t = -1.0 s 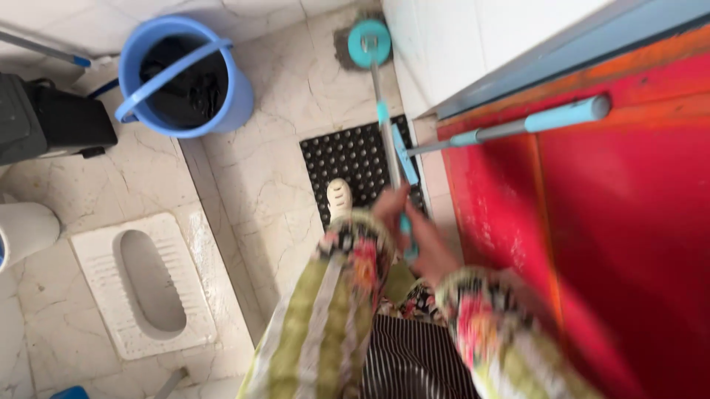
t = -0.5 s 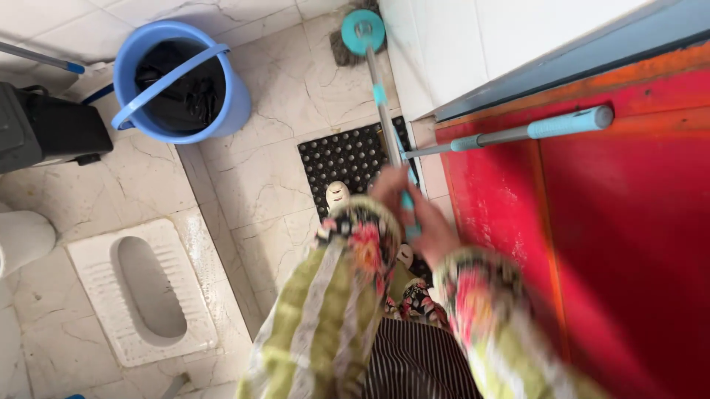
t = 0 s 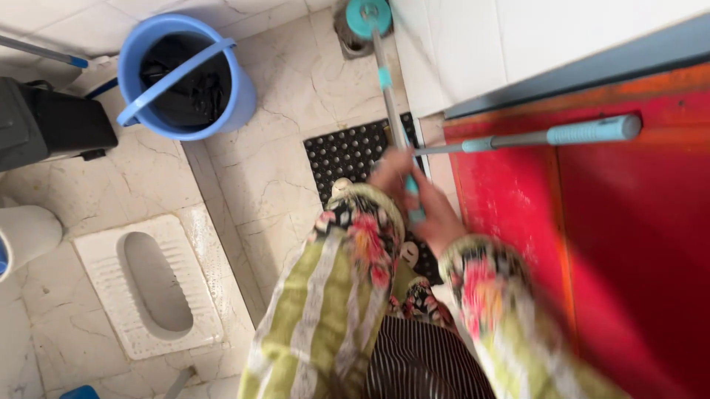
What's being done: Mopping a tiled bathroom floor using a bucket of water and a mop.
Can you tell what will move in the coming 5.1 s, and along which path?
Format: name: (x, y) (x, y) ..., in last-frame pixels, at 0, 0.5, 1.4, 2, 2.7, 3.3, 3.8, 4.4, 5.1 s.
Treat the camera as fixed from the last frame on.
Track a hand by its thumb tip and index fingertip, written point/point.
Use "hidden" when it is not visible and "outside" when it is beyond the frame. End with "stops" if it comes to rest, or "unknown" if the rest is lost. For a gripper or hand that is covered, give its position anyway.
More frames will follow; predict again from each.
teal round-head spin mop: (385, 79) (386, 84) (385, 68) (378, 174) (399, 148) (304, 191) (274, 199) (294, 75) (351, 61)
left hand: (421, 155)/(412, 170) (417, 159)/(408, 163) (420, 135)/(412, 151) (399, 245)/(397, 258) (452, 186)/(445, 197) (365, 233)/(376, 237) (349, 185)/(352, 187) (352, 136)/(355, 143) (380, 133)/(376, 145)
right hand: (418, 166)/(408, 185) (407, 189)/(403, 172) (417, 150)/(407, 166) (398, 258)/(383, 277) (458, 214)/(449, 228) (354, 246)/(366, 272) (340, 202)/(342, 207) (330, 129)/(327, 148) (370, 125)/(354, 139)

